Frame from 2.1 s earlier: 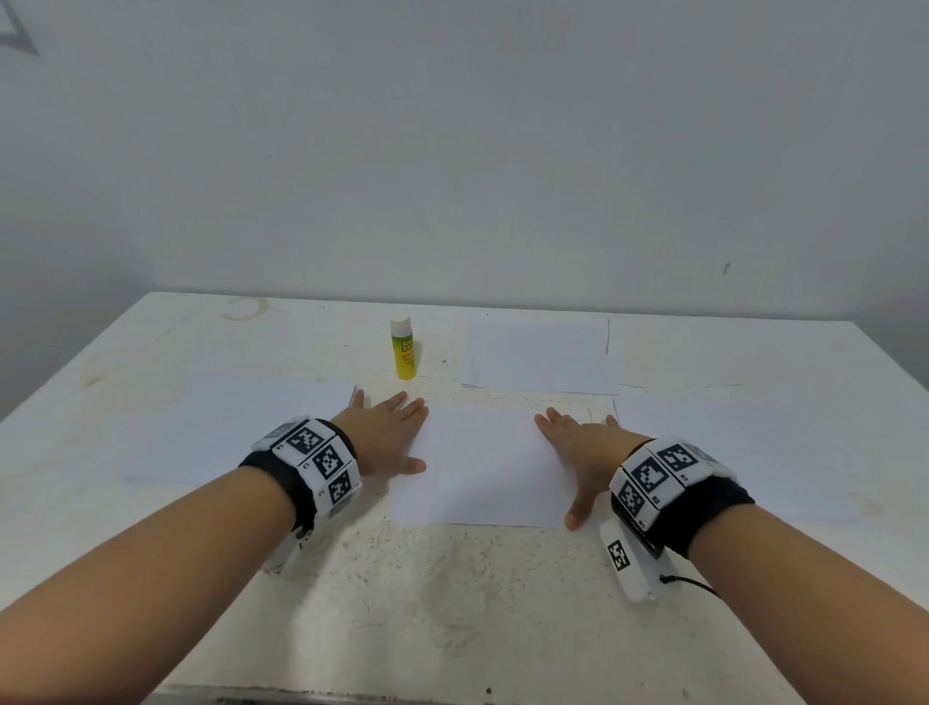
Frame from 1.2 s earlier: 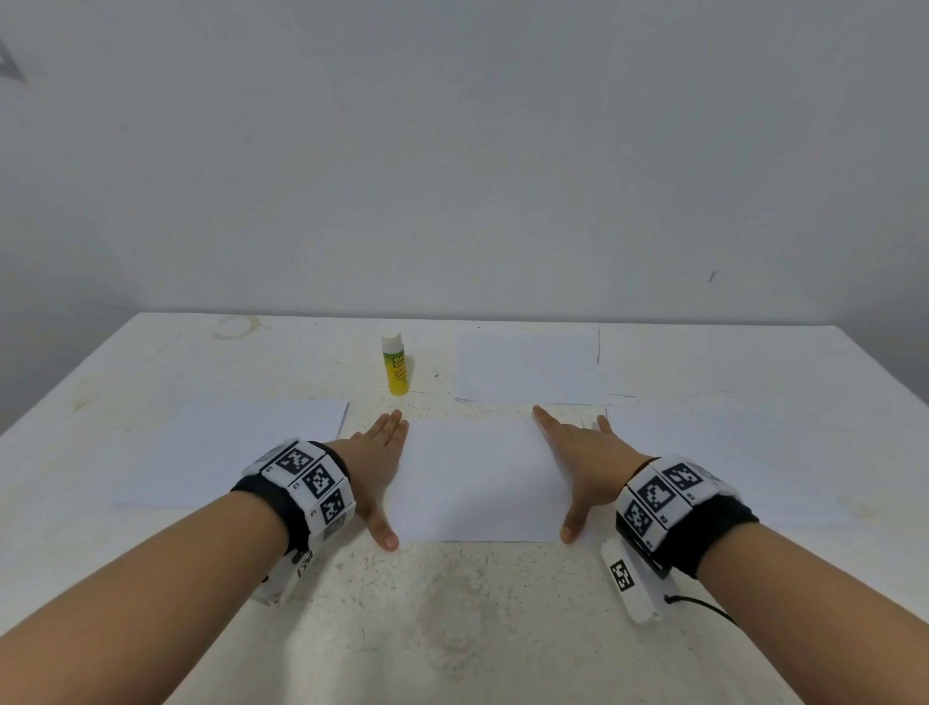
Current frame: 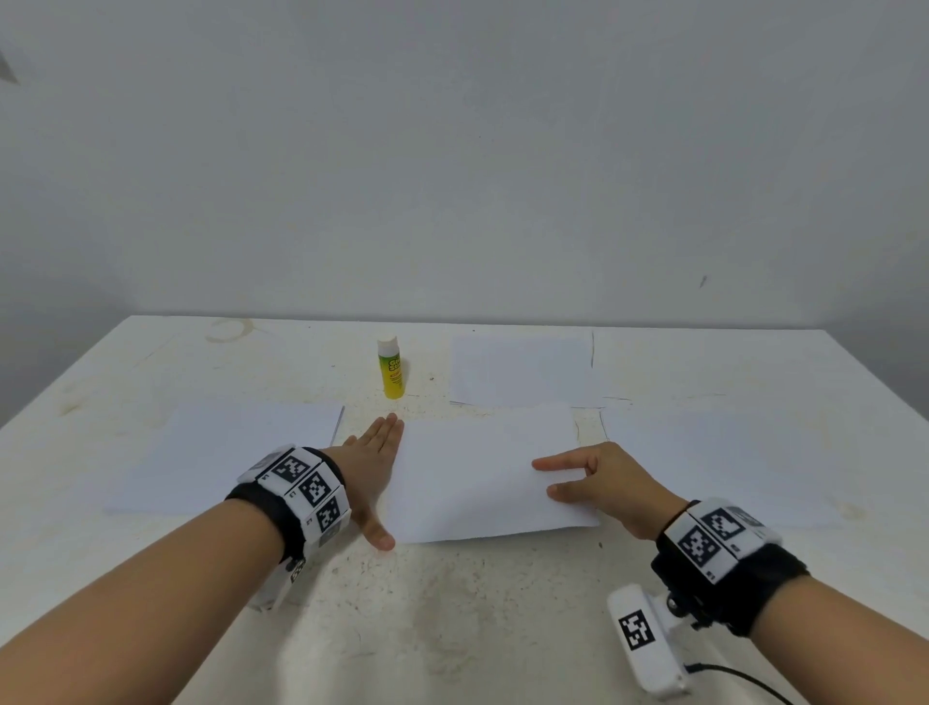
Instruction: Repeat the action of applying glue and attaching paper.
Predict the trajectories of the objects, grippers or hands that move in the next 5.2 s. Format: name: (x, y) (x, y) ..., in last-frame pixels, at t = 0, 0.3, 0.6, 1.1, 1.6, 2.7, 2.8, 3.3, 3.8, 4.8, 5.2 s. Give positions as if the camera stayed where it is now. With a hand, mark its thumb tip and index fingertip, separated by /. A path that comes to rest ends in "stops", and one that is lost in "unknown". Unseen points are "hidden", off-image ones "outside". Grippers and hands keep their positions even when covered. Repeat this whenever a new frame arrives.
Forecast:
white paper sheet: (486, 477) (535, 422) (541, 349) (524, 362) (522, 367) stops
left hand: (394, 553)/(395, 420) (395, 555)/(397, 421) (395, 557)/(395, 424) (395, 558)/(398, 425) (393, 560)/(397, 425) (393, 561)/(399, 424) (393, 560)/(399, 424) (393, 559)/(398, 423) (396, 554)/(392, 423) (300, 464)/(270, 429) (302, 482)/(281, 446)
right hand: (547, 491)/(533, 461) (596, 441)/(580, 408) (601, 365)/(588, 342) (581, 368)/(565, 354) (576, 377)/(560, 369) (573, 387)/(563, 376) (572, 388)/(559, 377) (584, 393)/(616, 360) (577, 558)/(632, 440) (580, 568)/(631, 441) (581, 567)/(630, 441)

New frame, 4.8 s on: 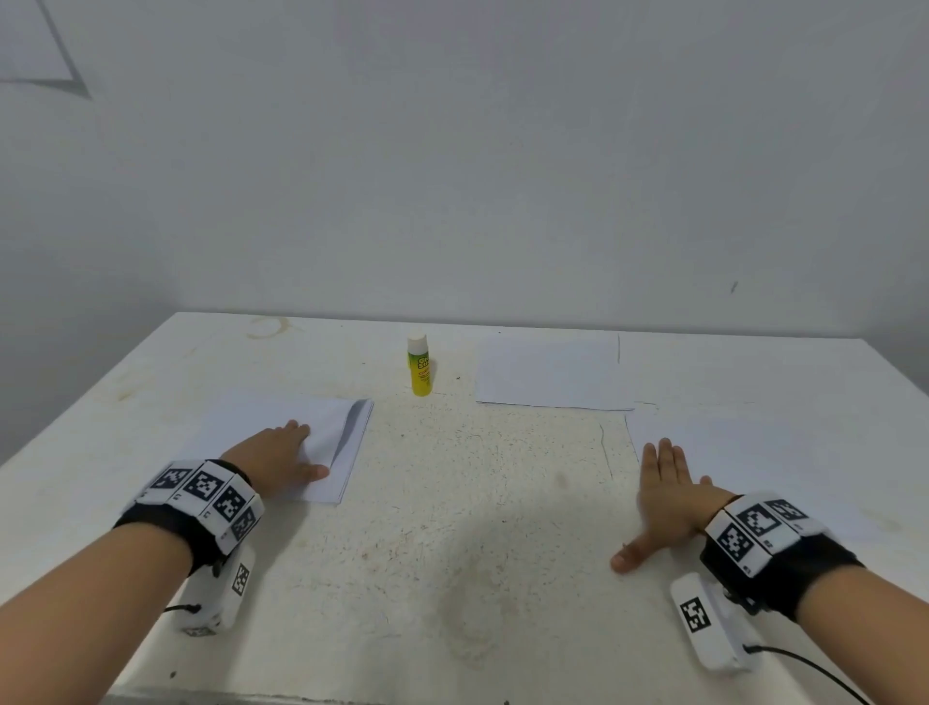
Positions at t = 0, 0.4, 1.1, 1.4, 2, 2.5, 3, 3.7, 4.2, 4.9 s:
white paper sheet: (269, 446) (272, 444) (262, 397) (365, 394) (465, 478) (462, 476) (465, 478) (469, 497) (467, 499) (476, 512)
yellow glue stick: (420, 366) (420, 366) (420, 366) (420, 366) (420, 366) (420, 366) (441, 348) (533, 388) (542, 415) (580, 400)
left hand: (332, 455)/(305, 421) (334, 471)/(314, 437) (276, 395)/(264, 408) (407, 399)/(389, 399) (476, 487)/(509, 472) (471, 505)/(496, 448) (474, 505)/(495, 450) (507, 507)/(501, 445) (506, 514)/(503, 441) (490, 498)/(490, 443)
right hand: (603, 566)/(657, 444) (604, 566)/(656, 445) (604, 566)/(657, 445) (604, 567)/(656, 443) (610, 439)/(672, 457) (446, 368)/(456, 354) (437, 336)/(443, 343) (525, 393)/(535, 375) (533, 426)/(539, 406) (571, 396)/(582, 382)

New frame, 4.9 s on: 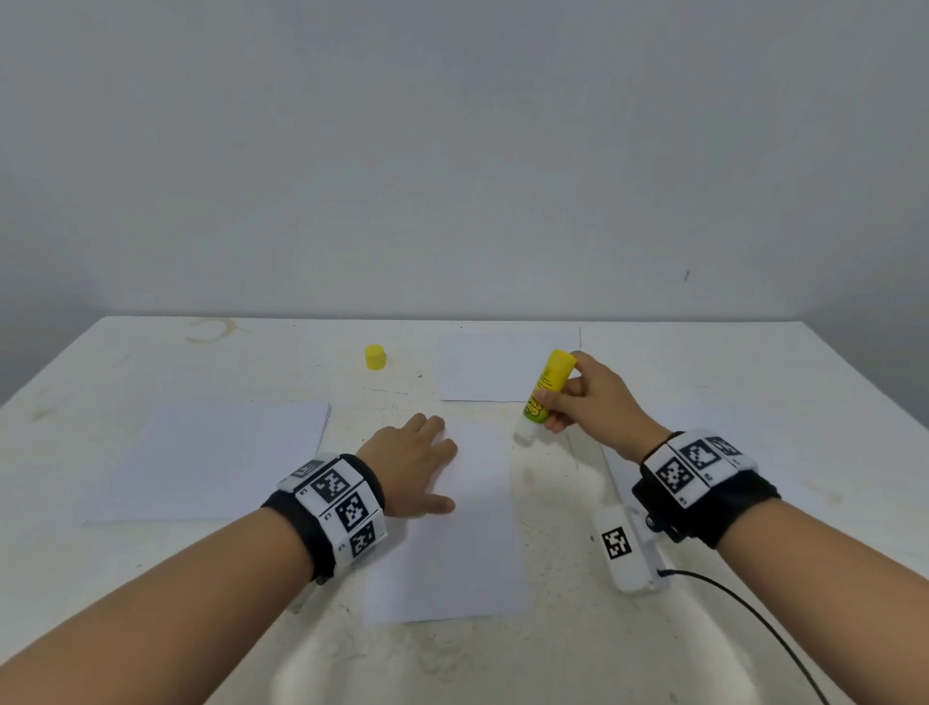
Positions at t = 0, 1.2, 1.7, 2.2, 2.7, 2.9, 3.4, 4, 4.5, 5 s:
white paper sheet: (443, 516) (466, 508) (466, 509) (444, 512) (443, 510) (445, 512) (469, 524) (491, 509) (499, 508) (491, 508)
yellow glue stick: (544, 395) (518, 461) (554, 411) (512, 388) (510, 433) (537, 454) (550, 383) (456, 392) (527, 439) (597, 464)
left hand: (457, 500)/(455, 442) (448, 523)/(429, 440) (449, 513)/(491, 472) (461, 529)/(466, 448) (438, 537)/(473, 450) (436, 528)/(476, 456) (458, 526)/(458, 460) (449, 517)/(443, 453) (430, 476)/(454, 434) (410, 481)/(450, 432)
right hand: (535, 391)/(545, 377) (516, 468)/(515, 453) (550, 407)/(557, 401) (504, 383)/(514, 372) (505, 439)/(507, 425) (531, 459)/(534, 451) (543, 374)/(548, 361) (446, 396)/(453, 379) (521, 449)/(528, 437) (589, 476)/(593, 461)

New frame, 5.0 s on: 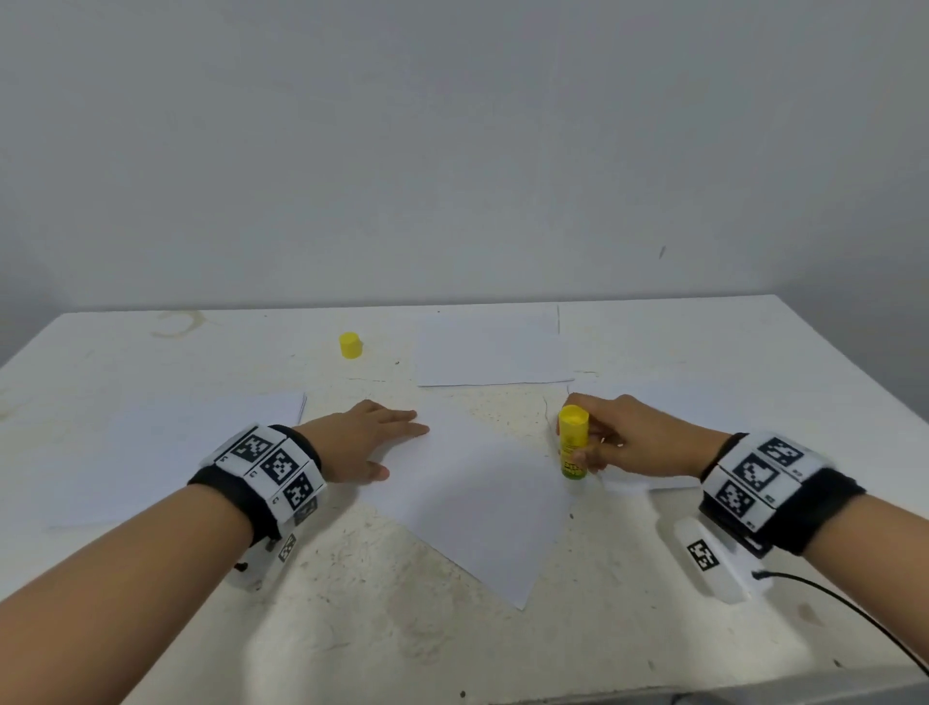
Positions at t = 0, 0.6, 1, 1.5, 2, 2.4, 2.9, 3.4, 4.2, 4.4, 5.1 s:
white paper sheet: (472, 491) (458, 469) (458, 469) (458, 469) (458, 469) (458, 469) (458, 469) hidden hidden hidden hidden
white paper sheet: (679, 422) (679, 422) (679, 422) (679, 422) (679, 422) (678, 432) (576, 366) (473, 455) stops
yellow glue stick: (573, 443) (447, 308) (362, 342) (350, 348) stops
left hand: (389, 469)/(428, 418) (394, 493)/(383, 424) (390, 503)/(386, 423) (397, 523)/(381, 424) (391, 520)/(384, 424) (397, 520)/(383, 424) (398, 522)/(382, 424) (412, 520)/(379, 424) stops
right hand: (567, 455)/(571, 440) (456, 307)/(443, 315) (356, 358)/(369, 337) (343, 374)/(367, 335) (579, 475)/(605, 377) (618, 469)/(638, 402) (566, 395)/(573, 344) (405, 465)/(456, 416) (396, 473)/(446, 421) (395, 476)/(445, 422) (393, 475)/(443, 428)

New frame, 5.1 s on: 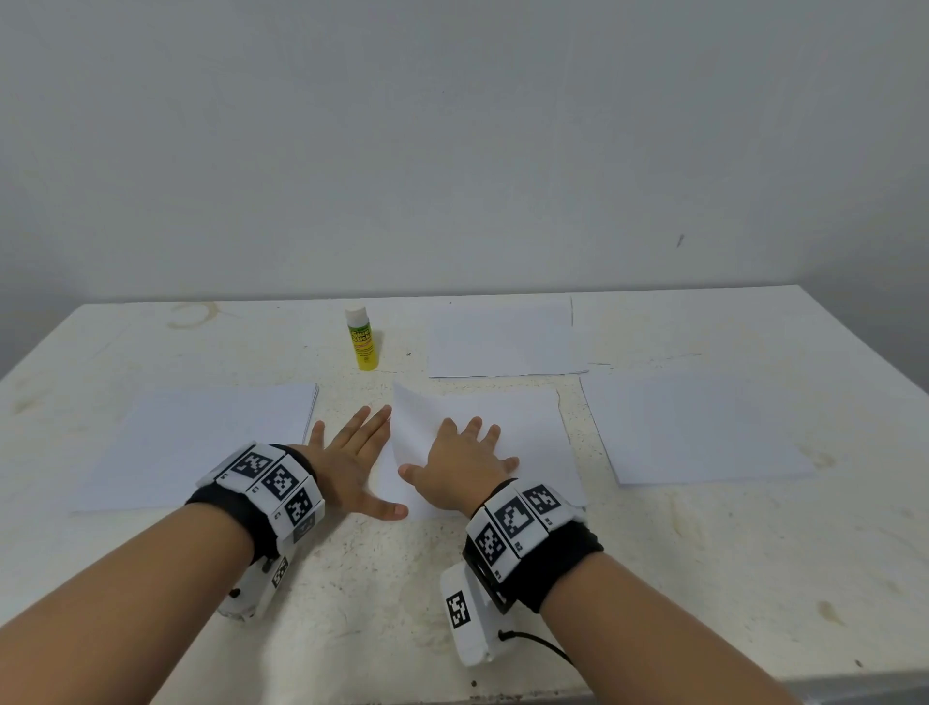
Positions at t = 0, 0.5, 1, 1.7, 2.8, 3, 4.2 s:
left hand: (418, 507)/(393, 414) (415, 506)/(391, 412) (395, 525)/(376, 414) (407, 485)/(376, 412) (406, 511)/(386, 402) stops
right hand: (405, 465)/(454, 419) (405, 466)/(437, 419) (387, 477)/(431, 431) (446, 472)/(433, 435) (518, 466)/(533, 399) (479, 440)/(518, 408) (558, 612)/(509, 482)

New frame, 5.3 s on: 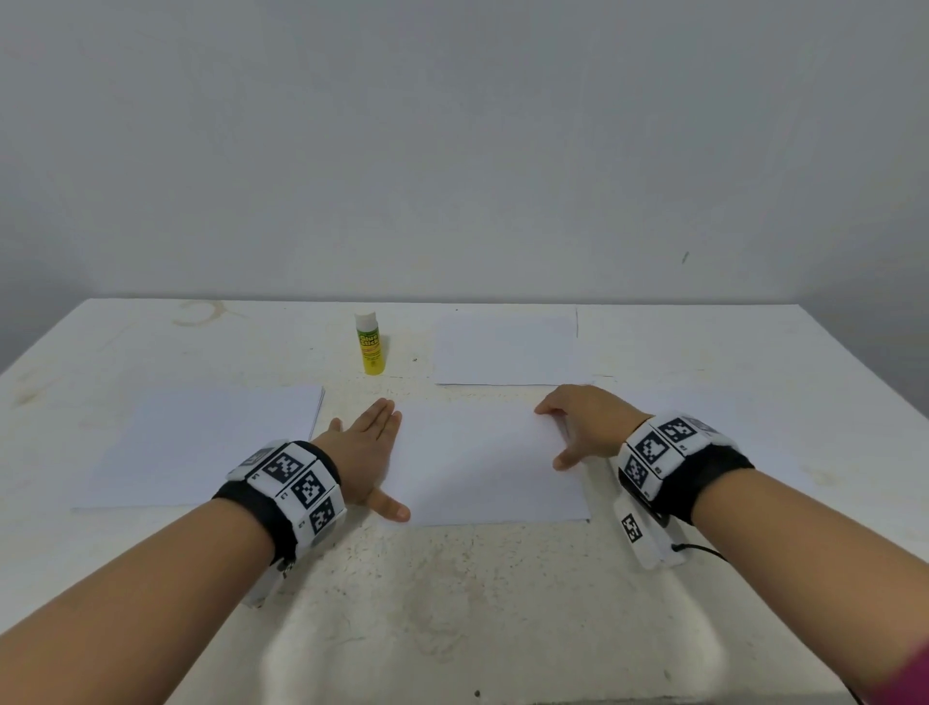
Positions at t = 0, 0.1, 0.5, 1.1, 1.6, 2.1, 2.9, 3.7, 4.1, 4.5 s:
left hand: (411, 522)/(391, 412) (411, 521)/(391, 412) (409, 519)/(391, 411) (410, 520)/(390, 412) (443, 422)/(388, 408) (457, 470)/(448, 406) (381, 503)/(396, 401) (454, 520)/(482, 421) (387, 530)/(406, 406) (383, 533)/(403, 405)
right hand: (551, 463)/(536, 404) (553, 474)/(537, 404) (571, 510)/(539, 405) (499, 518)/(480, 403) (541, 525)/(514, 404) (540, 527)/(514, 404) (543, 528)/(514, 406) (541, 529)/(514, 407) (543, 530)/(515, 409) (543, 520)/(517, 406)

